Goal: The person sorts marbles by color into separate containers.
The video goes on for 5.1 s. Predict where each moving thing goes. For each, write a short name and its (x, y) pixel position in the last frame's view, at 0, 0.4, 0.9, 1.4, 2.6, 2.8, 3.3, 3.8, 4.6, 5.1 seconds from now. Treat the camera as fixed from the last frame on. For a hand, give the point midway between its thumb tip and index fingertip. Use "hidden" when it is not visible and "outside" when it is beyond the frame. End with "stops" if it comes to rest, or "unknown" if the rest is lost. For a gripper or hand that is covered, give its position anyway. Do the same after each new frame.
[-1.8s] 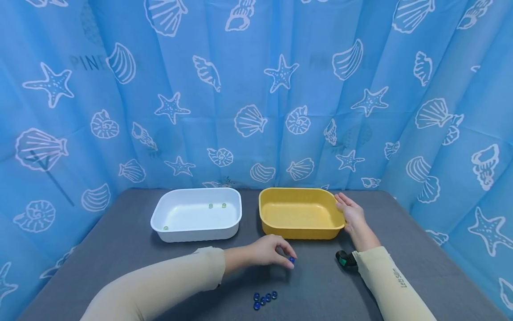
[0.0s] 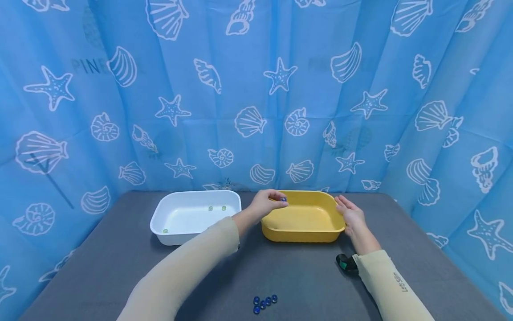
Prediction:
blue marble: (284, 200) (284, 198) (284, 211) stops
blue marble: (256, 300) (256, 300) (256, 300) (256, 300) (256, 300) (256, 300) (257, 300) (255, 295) (262, 251) (273, 220)
left hand: (292, 201) (293, 201) (292, 202) (285, 208) (262, 290) (262, 296) (263, 301) (262, 297) (270, 253) (281, 223)

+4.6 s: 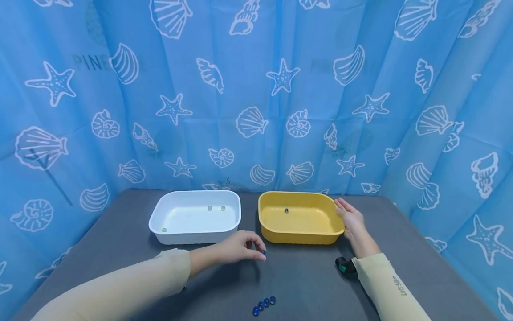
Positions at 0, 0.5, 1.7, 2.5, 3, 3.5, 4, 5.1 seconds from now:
blue marble: (263, 252) (274, 221) (292, 206) (281, 212) stops
left hand: (270, 254) (281, 225) (297, 209) (295, 208) (288, 220) (279, 253) (261, 283) (259, 310)

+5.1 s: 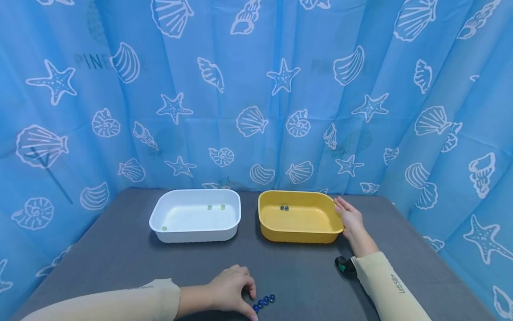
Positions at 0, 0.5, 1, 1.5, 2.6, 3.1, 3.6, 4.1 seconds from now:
blue marble: (256, 309) (257, 307) (257, 289) (260, 256) (271, 215) (278, 204) (283, 200) (284, 200)
left hand: (259, 308) (261, 310) (264, 293) (268, 259) (279, 217) (286, 206) (291, 201) (292, 202)

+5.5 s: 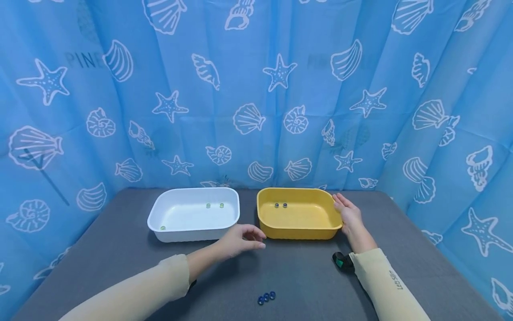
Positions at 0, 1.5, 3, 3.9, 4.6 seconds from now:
blue marble: (261, 300) (261, 299) (262, 240) (270, 216) (278, 206)
left hand: (270, 242) (265, 301) (269, 243) (278, 217) (285, 208)

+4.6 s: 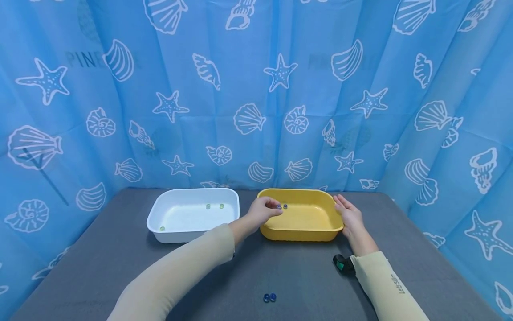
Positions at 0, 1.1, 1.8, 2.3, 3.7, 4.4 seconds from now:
blue marble: (266, 298) (266, 298) (266, 298) (266, 298) (266, 274) (269, 224)
left hand: (286, 209) (276, 223) (273, 282) (273, 295) (273, 275) (276, 226)

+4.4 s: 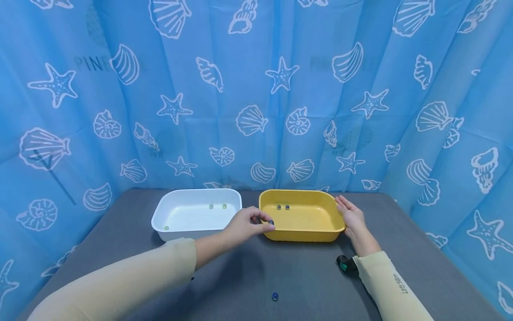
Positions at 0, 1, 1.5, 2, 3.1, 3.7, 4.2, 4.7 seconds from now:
blue marble: (271, 223) (283, 181) (285, 183) (286, 187) (274, 225) (274, 225) (274, 225) hidden
left hand: (278, 225) (289, 183) (292, 185) (292, 188) (288, 195) (282, 224) (285, 261) (285, 290)

